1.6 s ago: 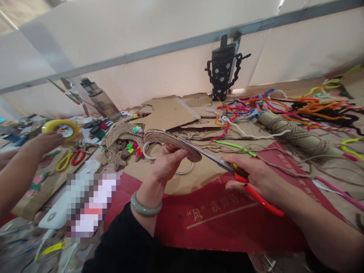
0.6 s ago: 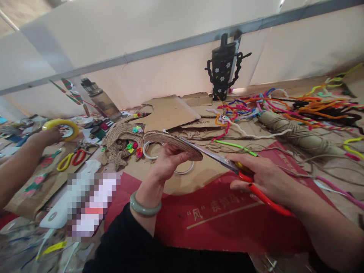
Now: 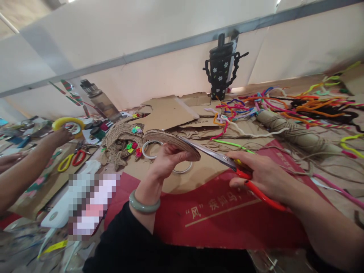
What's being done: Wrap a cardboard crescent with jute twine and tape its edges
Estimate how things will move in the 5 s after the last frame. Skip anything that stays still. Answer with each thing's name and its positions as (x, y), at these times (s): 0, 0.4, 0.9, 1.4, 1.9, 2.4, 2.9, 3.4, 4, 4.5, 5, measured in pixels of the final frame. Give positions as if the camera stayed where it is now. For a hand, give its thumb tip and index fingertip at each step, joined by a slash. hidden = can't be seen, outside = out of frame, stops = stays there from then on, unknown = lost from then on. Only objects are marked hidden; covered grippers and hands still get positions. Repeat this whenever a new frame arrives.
twine-covered cardboard crescent: (172, 140) (176, 141) (176, 141) (177, 141) (175, 144) (176, 141) (176, 141) (177, 143) (181, 144) (185, 147) (192, 145)
large scissors with red and yellow handles: (230, 163) (231, 164) (232, 161) (232, 163) (231, 166) (231, 163) (232, 162) (232, 164) (235, 160) (236, 164) (239, 152)
left hand: (195, 155)/(195, 153) (200, 158)/(198, 156) (196, 156)/(197, 157) (199, 158)/(198, 156) (200, 158)/(200, 157) (200, 158)/(198, 157) (201, 158)/(199, 157) (203, 160)/(198, 157) (202, 162)/(203, 160) (204, 165)/(205, 163) (207, 167)/(204, 169)
right hand: (227, 182)/(221, 160) (227, 182)/(221, 161) (227, 179)/(222, 158) (227, 181)/(221, 162) (226, 183)/(218, 164) (225, 179)/(221, 160) (228, 180)/(222, 158) (228, 181)/(221, 159) (232, 178)/(225, 154) (232, 182)/(223, 159) (224, 164)/(229, 155)

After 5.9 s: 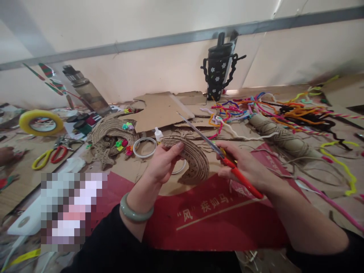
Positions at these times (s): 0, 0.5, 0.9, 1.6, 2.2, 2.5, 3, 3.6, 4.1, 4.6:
twine-covered cardboard crescent: (192, 153) (185, 149) (184, 150) (182, 150) (180, 151) (180, 152) (180, 154) (181, 155) (182, 159) (183, 161)
large scissors with red and yellow handles: (221, 155) (229, 161) (230, 164) (231, 168) (231, 167) (229, 166) (232, 169) (231, 170) (231, 168) (234, 170)
left hand: (186, 143)/(184, 144) (181, 144)/(178, 141) (182, 147)/(180, 144) (180, 149)/(185, 144) (181, 149)/(183, 145) (184, 152)/(185, 148) (184, 155)/(187, 148) (186, 156)/(188, 153) (190, 160)/(190, 155) (192, 164)/(192, 159)
right hand: (214, 171)/(210, 149) (224, 180)/(217, 156) (226, 185)/(217, 158) (226, 189)/(217, 162) (227, 187)/(217, 161) (225, 186)/(217, 162) (227, 186)/(218, 161) (227, 189)/(217, 164) (227, 186)/(219, 163) (230, 189)/(222, 166)

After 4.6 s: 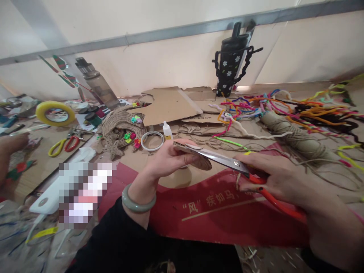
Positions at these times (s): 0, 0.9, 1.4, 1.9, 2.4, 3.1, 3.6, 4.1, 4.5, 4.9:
twine-covered cardboard crescent: (192, 155) (195, 157) (198, 162) (199, 163) (195, 148) (188, 135) (193, 142) (189, 141) (176, 134) (154, 125)
large scissors with red and yellow handles: (242, 168) (241, 168) (244, 172) (246, 173) (255, 145) (218, 143) (236, 142) (223, 157) (232, 153) (214, 161)
left hand: (201, 158)/(202, 153) (205, 163)/(207, 163) (207, 167)/(212, 171) (212, 170)/(213, 173) (197, 145)/(194, 143) (171, 120)/(170, 126) (211, 155)/(210, 153) (207, 151)/(205, 145) (185, 139)/(188, 137) (158, 126)/(163, 125)
right hand: (237, 186)/(229, 162) (236, 187)/(227, 165) (237, 189)/(231, 168) (242, 190)/(234, 171) (241, 160)/(242, 144) (205, 154)/(209, 139) (217, 156)/(223, 138) (211, 164)/(211, 149) (214, 164)/(217, 146) (204, 172)/(202, 153)

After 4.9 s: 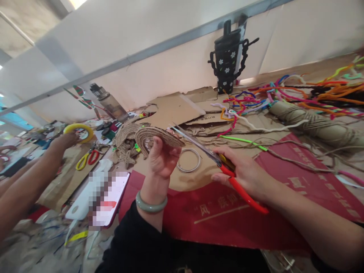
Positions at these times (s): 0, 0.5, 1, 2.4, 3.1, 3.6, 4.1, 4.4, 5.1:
twine-covered cardboard crescent: (155, 134) (150, 137) (153, 138) (154, 139) (154, 139) (156, 139) (161, 140) (163, 140) (164, 141)
large scissors with red and yellow handles: (218, 162) (219, 164) (220, 165) (223, 168) (224, 168) (226, 167) (230, 169) stops
left hand: (158, 135)/(163, 133) (161, 141)/(162, 134) (163, 141)/(165, 142) (171, 147)/(169, 143) (175, 149)/(175, 143) (176, 148)/(177, 142) (184, 151)/(185, 144) (187, 151)/(188, 145) (189, 155)/(189, 149)
right hand: (209, 173)/(206, 155) (213, 178)/(207, 159) (213, 179)/(209, 161) (216, 178)/(210, 163) (215, 179)/(212, 163) (218, 177)/(213, 162) (225, 179)/(219, 166) (223, 178)/(219, 163) (224, 179)/(219, 168)

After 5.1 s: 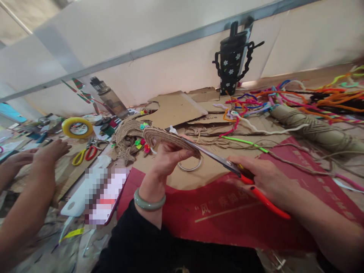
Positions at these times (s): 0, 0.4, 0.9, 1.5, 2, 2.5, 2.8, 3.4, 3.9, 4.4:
twine-covered cardboard crescent: (169, 138) (170, 139) (169, 137) (169, 137) (172, 137) (173, 137) (174, 138) (179, 139) (178, 139) (179, 142)
large scissors with red and yellow handles: (234, 169) (235, 171) (232, 167) (232, 169) (231, 167) (233, 171) (232, 168) (237, 161) (234, 165) (235, 166)
left hand: (196, 153)/(194, 147) (197, 154)/(196, 149) (184, 143)/(185, 139) (188, 145)/(188, 143) (192, 147)/(193, 145) (193, 149)/(193, 144) (197, 149)/(196, 148) (201, 150)/(200, 150) (203, 150)/(202, 152) (201, 154)/(202, 152)
right hand: (227, 179)/(222, 168) (229, 178)/(223, 175) (232, 174)/(223, 171) (232, 178)/(224, 176) (228, 173)/(224, 169) (230, 174)/(225, 173) (229, 173)/(226, 170) (231, 170)/(228, 158) (229, 173)/(224, 163) (231, 173)/(223, 163)

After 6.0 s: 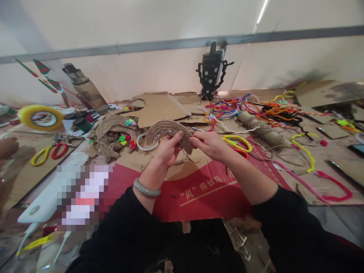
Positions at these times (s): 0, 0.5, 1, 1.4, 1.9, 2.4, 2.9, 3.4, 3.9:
twine-covered cardboard crescent: (171, 127) (177, 129) (184, 123) (188, 115) (189, 117) (184, 135) (185, 130) (182, 133) (179, 131)
left hand: (186, 131)/(182, 133) (190, 134)/(187, 134) (189, 133)/(186, 136) (189, 132)/(188, 138) (181, 127)/(186, 134) (186, 135)/(187, 135) (191, 136)/(187, 139) (196, 141)/(192, 141) (195, 139)/(190, 140)
right hand: (189, 140)/(194, 148) (195, 140)/(194, 141) (193, 144)/(197, 141) (199, 136)/(198, 141) (197, 136)/(200, 142) (190, 148)/(187, 155) (198, 139)/(197, 142) (200, 135)/(200, 141) (194, 144)/(199, 146)

